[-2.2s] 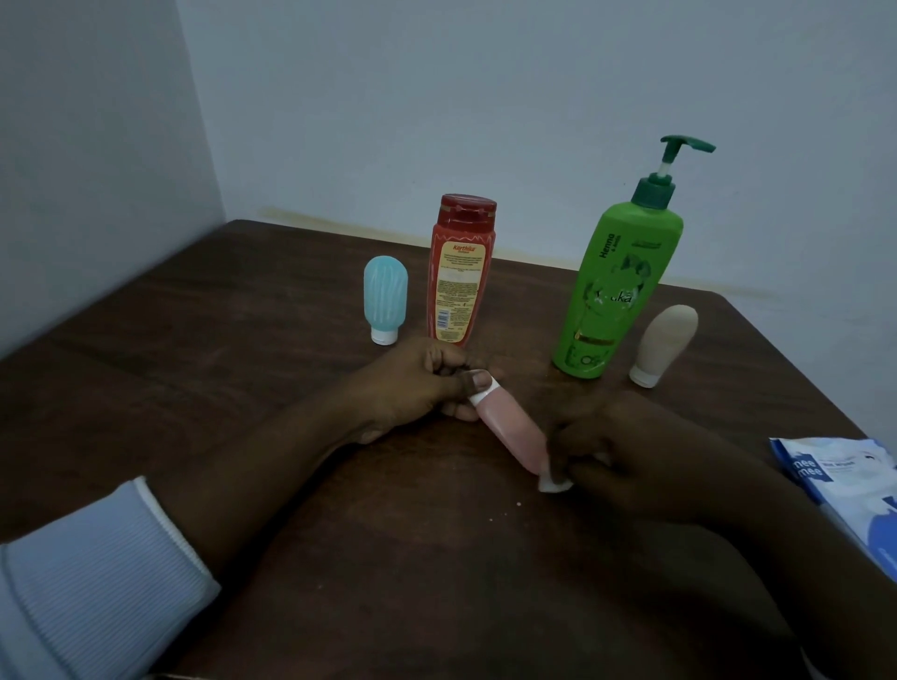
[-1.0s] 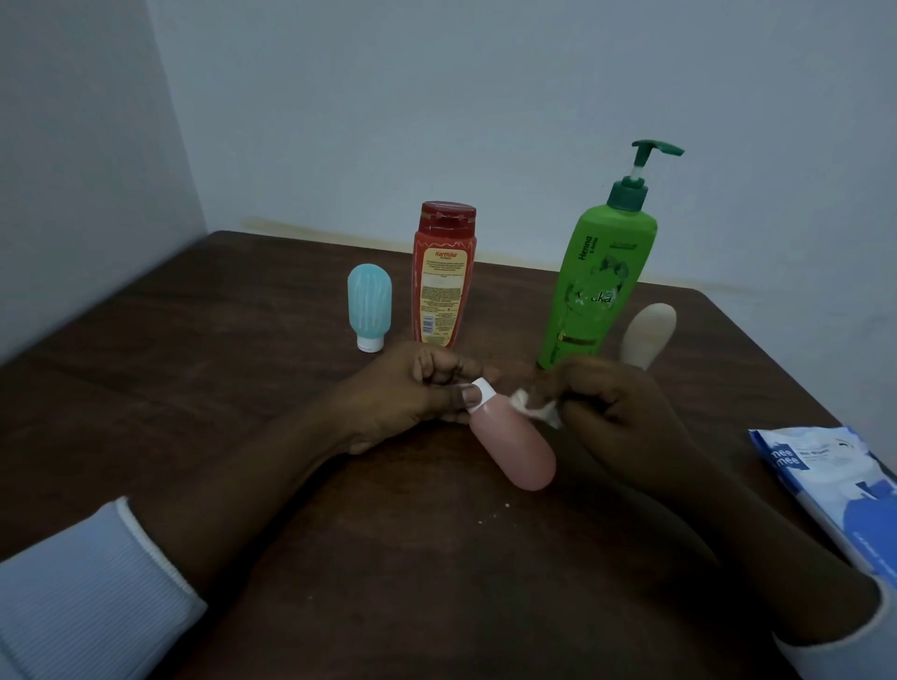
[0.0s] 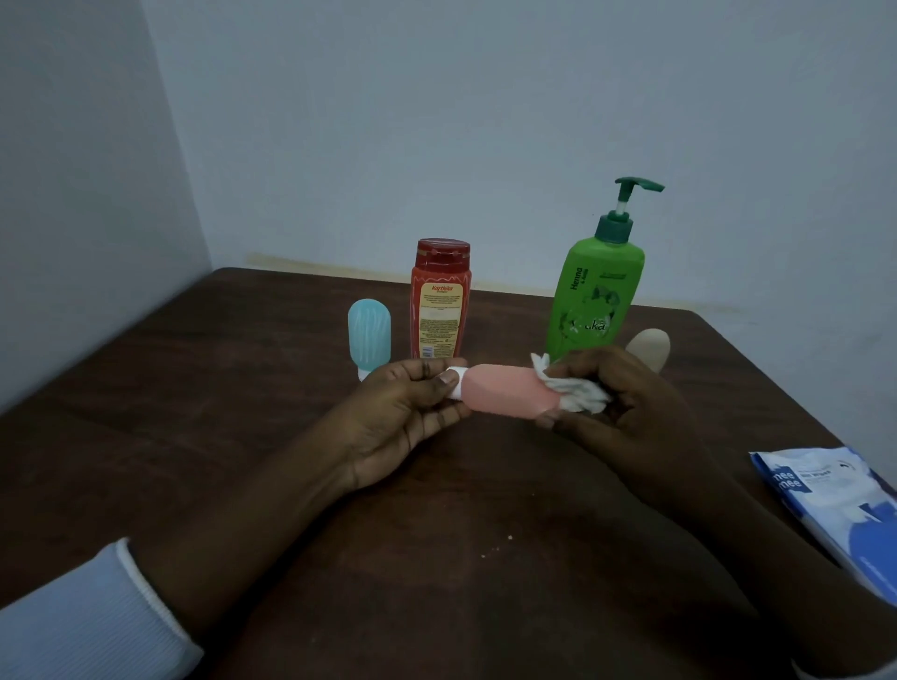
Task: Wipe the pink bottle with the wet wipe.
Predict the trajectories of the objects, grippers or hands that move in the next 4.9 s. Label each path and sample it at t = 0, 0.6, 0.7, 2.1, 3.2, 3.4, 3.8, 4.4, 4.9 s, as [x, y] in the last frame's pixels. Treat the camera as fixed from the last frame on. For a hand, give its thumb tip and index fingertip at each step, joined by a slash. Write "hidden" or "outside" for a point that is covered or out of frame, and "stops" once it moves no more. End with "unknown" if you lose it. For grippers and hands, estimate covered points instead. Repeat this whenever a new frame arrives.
pink travel bottle: [507, 391] [499, 396] [494, 393] [476, 378] [479, 389] [482, 400] [480, 386] stops
white wet wipe: [569, 387] [527, 389] [525, 389] [506, 400] [524, 395] [535, 385] [541, 400] [520, 391] [504, 423]
left hand: [455, 387]/[468, 368] [500, 430]/[505, 385] [496, 413]/[501, 384] [479, 393]/[488, 372] [481, 405]/[489, 365] [486, 411]/[488, 368] [474, 392]/[481, 366] stops
right hand: [548, 416]/[555, 370] [548, 412]/[521, 384] [544, 413]/[521, 386] [541, 424]/[512, 399] [555, 410]/[533, 386] [567, 402]/[546, 376] [565, 400]/[548, 380] [544, 412]/[530, 382] [535, 433]/[518, 404]

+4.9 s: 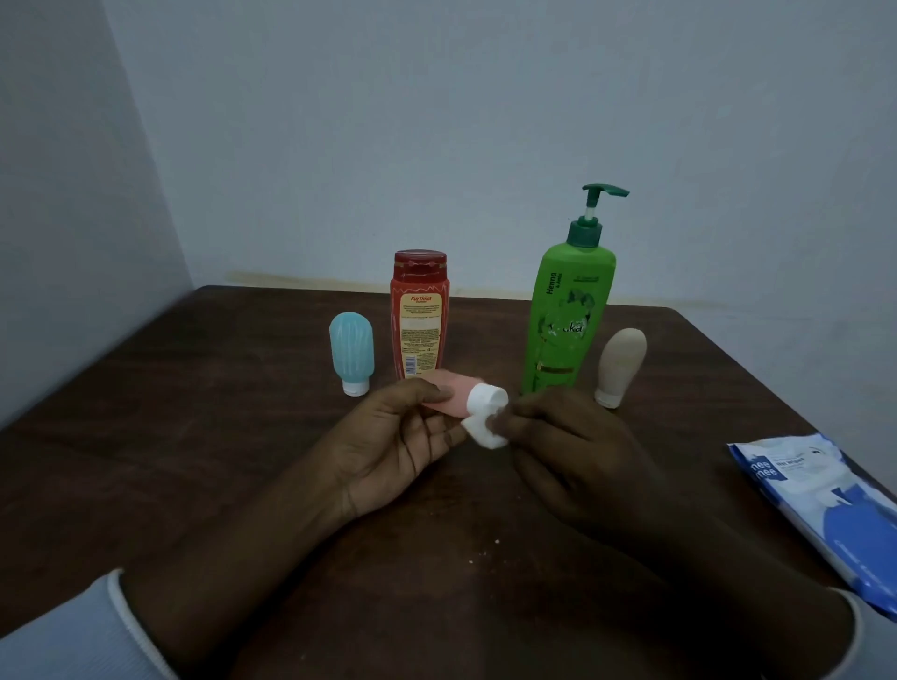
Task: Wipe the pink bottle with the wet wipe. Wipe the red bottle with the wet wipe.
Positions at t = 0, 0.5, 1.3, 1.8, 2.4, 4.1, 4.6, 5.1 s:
pink travel bottle: [454, 394] [483, 412] [491, 370] [488, 356] stops
red shampoo bottle: [421, 320] [421, 320] [421, 320] [421, 320] [421, 320] [433, 406] [445, 511] [442, 518]
white wet wipe: [485, 429] [490, 423] [538, 466] [536, 464] [531, 458] [565, 378] [455, 434] [356, 512]
left hand: [451, 402]/[464, 380] [480, 432]/[481, 368] [504, 409]/[470, 369] [494, 395]/[466, 370] [493, 408]/[469, 392] [382, 447]/[387, 378] [401, 597]/[355, 453] [399, 599]/[333, 441]
right hand: [516, 437]/[498, 410] [523, 441]/[500, 427] [544, 462]/[532, 470] [548, 458]/[527, 464] [541, 452]/[521, 461] [578, 385]/[565, 374] [502, 456]/[465, 424] [423, 577]/[384, 530]

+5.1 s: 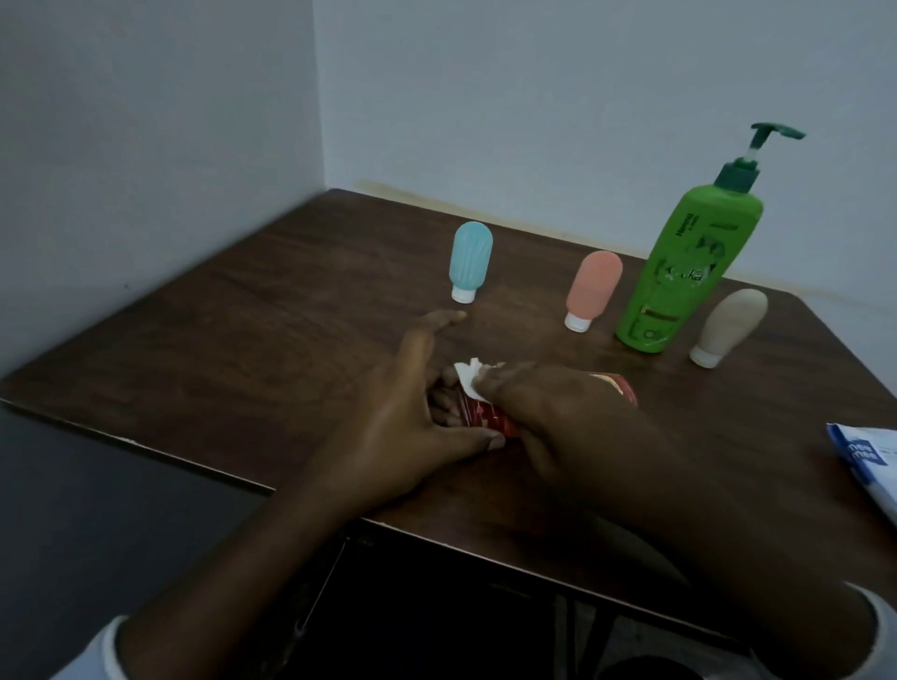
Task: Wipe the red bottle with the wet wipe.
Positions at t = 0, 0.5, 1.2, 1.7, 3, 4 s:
white wet wipe: [472, 376] [468, 370] [489, 365] [474, 359] [598, 378] [607, 397]
left hand: [497, 448]/[468, 312] [494, 452]/[467, 311] [493, 450]/[472, 336] [484, 449]/[479, 340] [493, 437]/[482, 359] [494, 426]/[486, 373]
right hand: [523, 433]/[488, 399] [509, 403]/[477, 365] [543, 409]/[514, 359] [473, 415]/[455, 343] [632, 393]/[599, 360] [635, 433]/[621, 414]

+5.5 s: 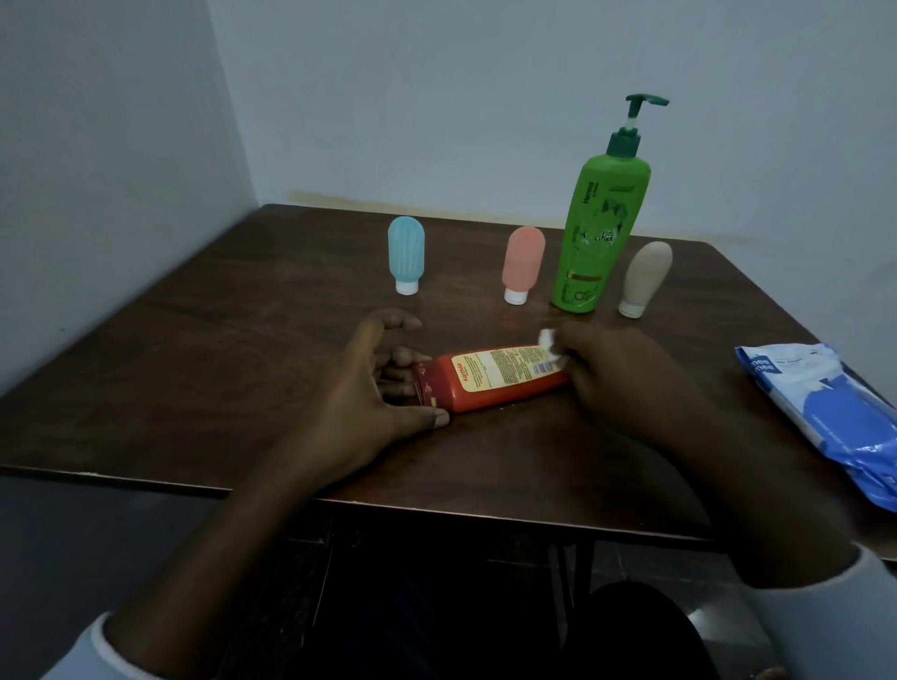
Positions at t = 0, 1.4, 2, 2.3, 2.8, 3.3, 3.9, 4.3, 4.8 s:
red shampoo bottle: [495, 376] [495, 376] [488, 378] [493, 368] [493, 376] [472, 376] [494, 372] stops
white wet wipe: [549, 345] [423, 391] [539, 337] [417, 361] [549, 335] [436, 343] [419, 342] [432, 342] [427, 342]
left hand: [443, 418]/[419, 320] [443, 417]/[386, 272] [444, 422]/[393, 276] [442, 428]/[395, 280] [443, 418]/[432, 347] [440, 381]/[437, 366] [428, 397]/[429, 353] [426, 410]/[424, 339] [434, 415]/[435, 353]
right hand: [561, 362]/[547, 354] [454, 453]/[417, 395] [541, 340]/[539, 337] [430, 386]/[420, 349] [552, 335]/[551, 335] [457, 344]/[455, 353] [439, 358]/[414, 334] [450, 389]/[433, 373] [449, 376]/[434, 366]

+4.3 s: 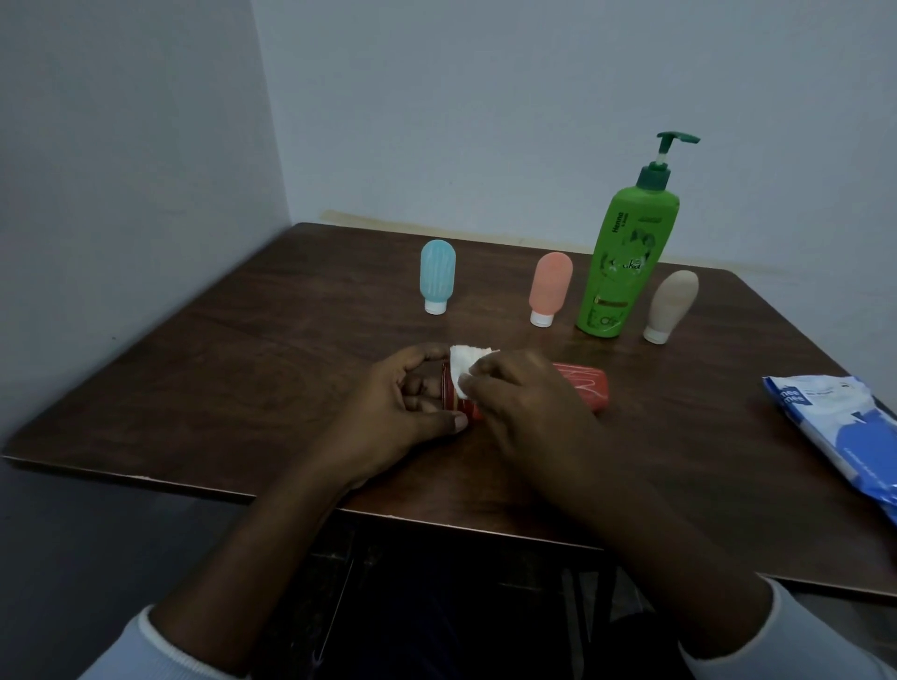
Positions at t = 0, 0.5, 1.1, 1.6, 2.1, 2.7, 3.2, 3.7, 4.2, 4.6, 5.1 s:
red shampoo bottle: [526, 391] [526, 396] [504, 398] [529, 400] [530, 400] [531, 399] [533, 404] [529, 407] [529, 407] [537, 404] [542, 399]
white wet wipe: [467, 363] [462, 362] [486, 360] [474, 361] [590, 371] [583, 372] [474, 371] [522, 371] [589, 376] [482, 389] [483, 384]
left hand: [460, 429]/[458, 359] [467, 434]/[469, 373] [470, 428]/[461, 365] [469, 440]/[465, 375] [470, 438]/[467, 369] [470, 439]/[467, 366] [474, 443]/[468, 373] [475, 444]/[465, 376] [473, 442]/[464, 374] [473, 439]/[472, 380] [477, 410]/[476, 400]
right hand: [484, 409]/[467, 393] [482, 396]/[468, 386] [495, 382]/[480, 343] [486, 400]/[477, 358] [597, 377]/[590, 377] [604, 379]/[584, 380] [502, 406]/[468, 355] [528, 417]/[510, 347] [595, 399]/[571, 360] [531, 430]/[489, 391] [526, 417]/[485, 375]

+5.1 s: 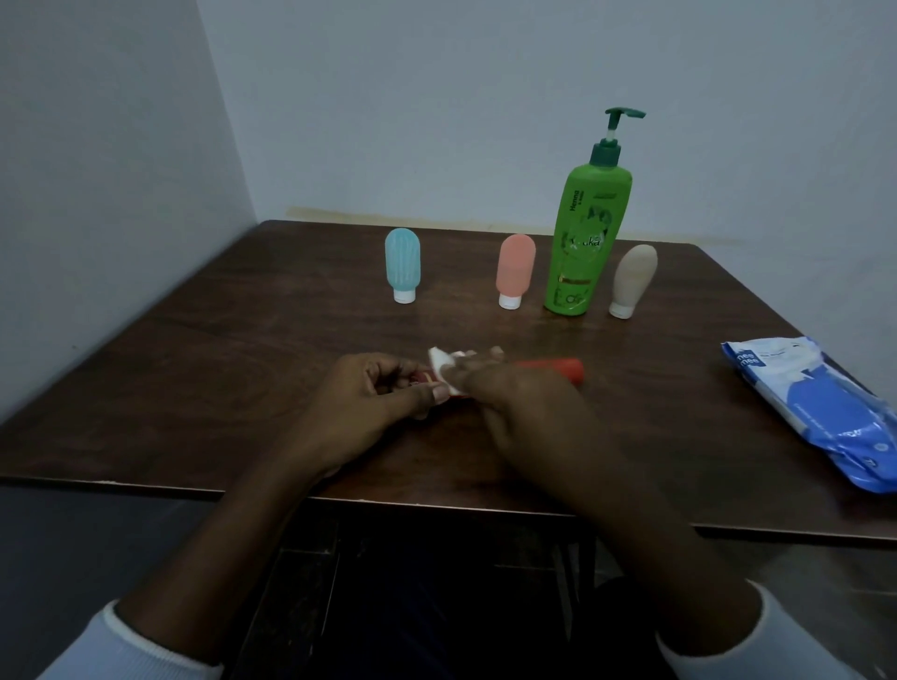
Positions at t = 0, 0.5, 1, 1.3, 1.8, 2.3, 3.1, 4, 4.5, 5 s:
red shampoo bottle: [505, 376] [495, 377] [498, 381] [498, 382] [495, 387] [496, 390] [492, 390] [499, 386] [485, 307] [473, 290]
white wet wipe: [447, 366] [561, 351] [445, 368] [462, 378] [504, 360] [456, 361] [501, 364] [552, 359] [517, 305] [531, 231]
left hand: [441, 392]/[442, 382] [439, 385]/[439, 384] [449, 412]/[443, 381] [442, 416]/[442, 371] [446, 433]/[434, 367] [438, 434]/[428, 363] [434, 439]/[426, 370] [437, 433]/[429, 362] [469, 267]/[466, 194] [484, 270]/[477, 195]
right hand: [490, 395]/[449, 357] [589, 371]/[557, 341] [469, 375]/[439, 351] [466, 421]/[439, 370] [517, 363]/[490, 345] [473, 365]/[444, 340] [526, 371]/[503, 345] [566, 368]/[542, 339] [520, 289]/[501, 277] [553, 233]/[535, 205]

